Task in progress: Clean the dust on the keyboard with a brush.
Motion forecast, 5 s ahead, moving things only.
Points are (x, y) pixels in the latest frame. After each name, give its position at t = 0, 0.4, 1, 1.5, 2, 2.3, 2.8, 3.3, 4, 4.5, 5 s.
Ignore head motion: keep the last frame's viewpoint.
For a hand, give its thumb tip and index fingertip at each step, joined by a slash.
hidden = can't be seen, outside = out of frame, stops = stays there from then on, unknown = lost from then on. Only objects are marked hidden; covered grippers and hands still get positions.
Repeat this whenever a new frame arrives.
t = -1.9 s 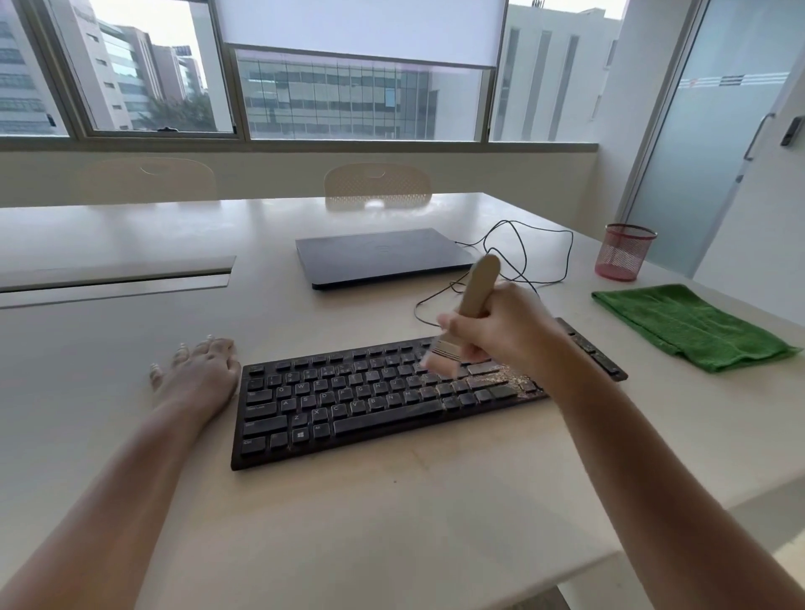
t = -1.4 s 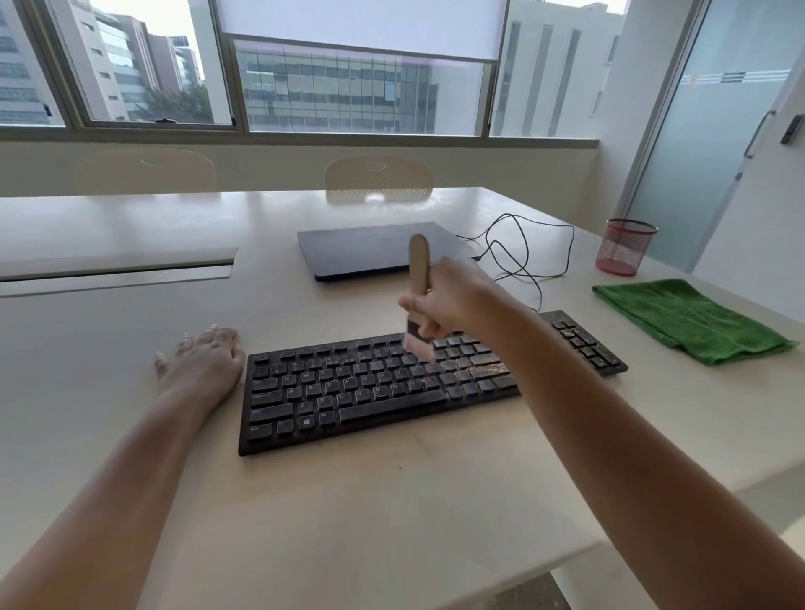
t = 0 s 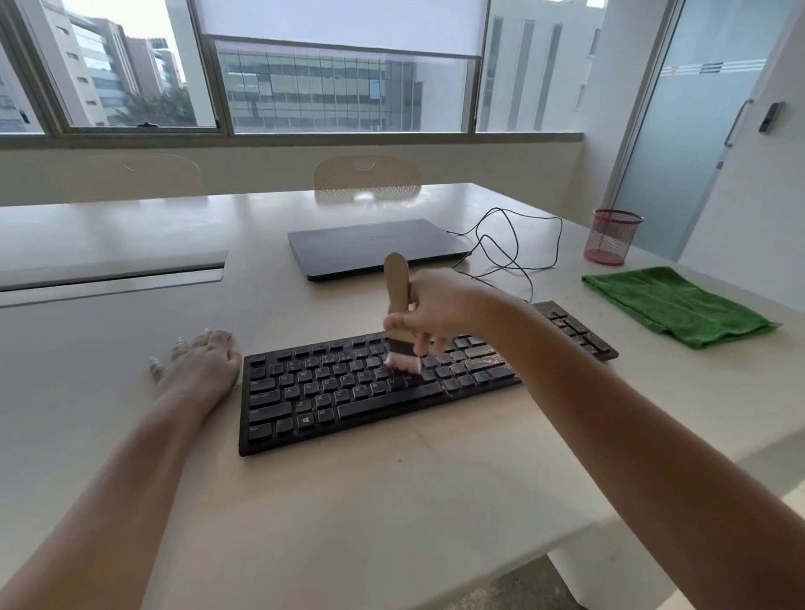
wooden-handled paint brush: (400, 313) (446, 328) (451, 296) (369, 328) (388, 339) (332, 352) (386, 332) (295, 359) (314, 349) (370, 318) (342, 321)
right hand: (387, 317)/(398, 315) (428, 330)/(444, 346) (437, 297)/(445, 308) (360, 345)/(357, 348) (377, 353)/(369, 357) (336, 361)/(335, 359) (364, 332)/(369, 332) (296, 362)/(302, 356) (305, 358)/(312, 361) (342, 324)/(347, 323) (327, 334)/(331, 330)

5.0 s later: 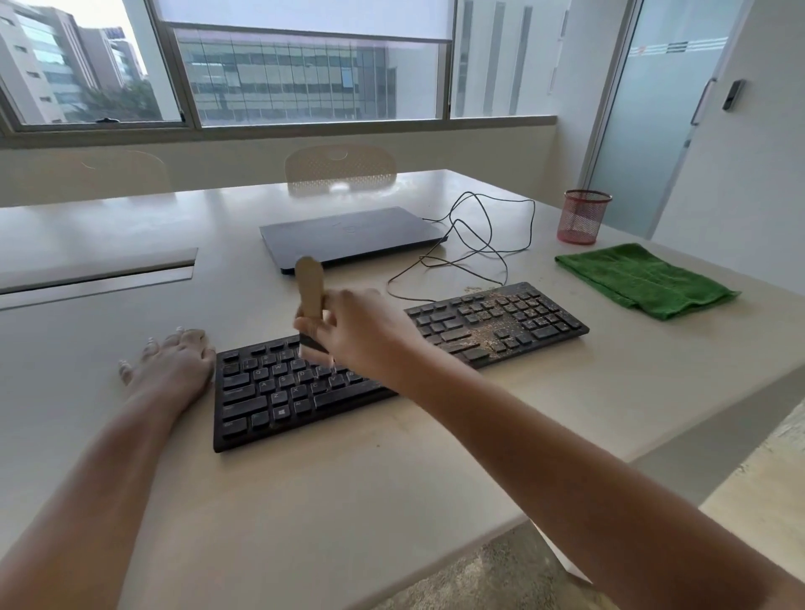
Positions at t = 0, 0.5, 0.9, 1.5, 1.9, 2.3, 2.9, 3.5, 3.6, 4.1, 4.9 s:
wooden-handled paint brush: (312, 311) (323, 319) (274, 301) (324, 295) (336, 319) (402, 291) (238, 319) (307, 320) (341, 296) (336, 286) (410, 298)
right hand: (296, 325)/(302, 320) (292, 324)/(301, 322) (274, 333)/(273, 326) (311, 318)/(313, 315) (342, 320)/(348, 317) (379, 295)/(386, 294) (224, 345)/(227, 337) (307, 331)/(308, 321) (328, 308)/(331, 297) (311, 308)/(313, 303) (401, 310)/(395, 306)

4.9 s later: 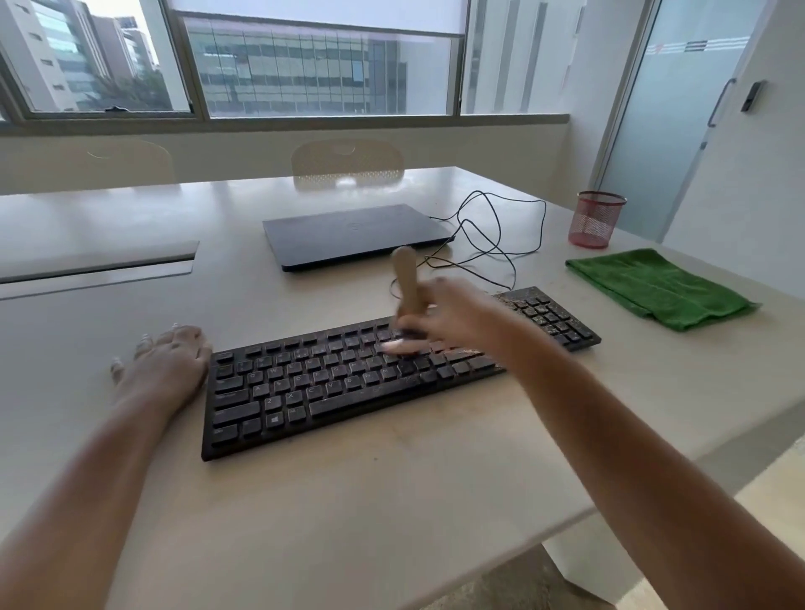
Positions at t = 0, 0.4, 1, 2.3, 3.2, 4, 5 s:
wooden-handled paint brush: (411, 302) (394, 305) (376, 301) (443, 280) (419, 285) (394, 319) (397, 355)
right hand: (401, 315)/(396, 310) (376, 321)/(390, 317) (342, 333)/(353, 336) (422, 296)/(429, 301) (413, 304)/(416, 306) (393, 334)/(390, 332) (394, 356)/(399, 369)

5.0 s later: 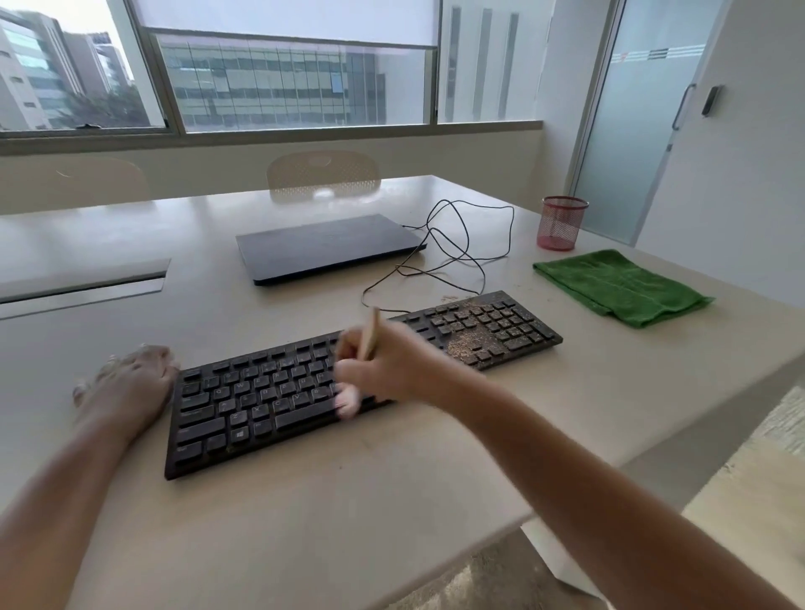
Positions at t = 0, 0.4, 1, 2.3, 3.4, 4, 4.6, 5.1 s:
wooden-handled paint brush: (360, 363) (294, 385) (426, 319) (381, 289) (460, 267) (483, 257) (454, 257) (460, 254)
left hand: (169, 360)/(161, 349) (171, 361)/(161, 352) (169, 363)/(161, 353) (167, 360)/(158, 345) (168, 356)/(154, 337) (165, 364)/(154, 349) (162, 370)/(149, 362) (162, 369)/(152, 357)
right hand: (358, 364)/(362, 377) (290, 381)/(283, 390) (422, 322)/(419, 328) (366, 293)/(372, 301) (444, 263)/(448, 277) (461, 257)/(467, 258) (439, 257)/(442, 262) (446, 251)/(445, 259)

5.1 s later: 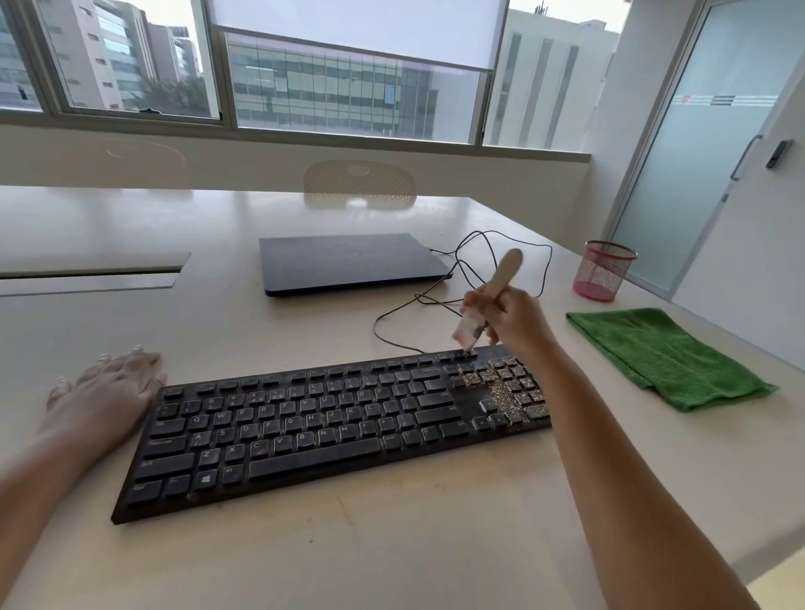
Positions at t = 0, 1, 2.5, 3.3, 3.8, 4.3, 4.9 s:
wooden-handled paint brush: (488, 299) (469, 302) (514, 297) (565, 300) (457, 307) (457, 312) (487, 314)
left hand: (155, 374)/(149, 358) (163, 366)/(155, 346) (163, 366)/(154, 345) (135, 372)/(117, 359) stops
right hand: (473, 295)/(471, 302) (450, 295)/(451, 310) (492, 298)/(490, 308) (542, 291)/(533, 306) (447, 305)/(443, 319) (437, 314)/(440, 322) (452, 308)/(458, 319)

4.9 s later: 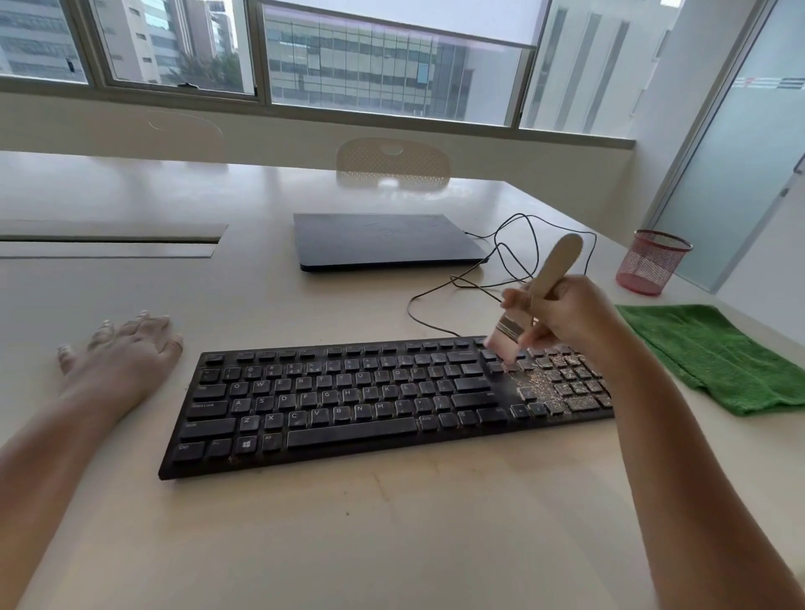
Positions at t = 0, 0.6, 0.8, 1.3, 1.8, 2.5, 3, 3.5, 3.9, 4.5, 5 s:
wooden-handled paint brush: (535, 298) (560, 299) (545, 304) (550, 310) (532, 304) (507, 300) (514, 304) (451, 293) (235, 295) (214, 323) (198, 335)
right hand: (498, 290)/(501, 302) (517, 284)/(526, 308) (516, 297)/(527, 321) (521, 297)/(527, 324) (498, 295)/(506, 322) (472, 289)/(480, 312) (485, 284)/(492, 319) (412, 297)/(413, 302) (195, 305)/(212, 313) (178, 338)/(203, 348) (161, 352)/(193, 369)

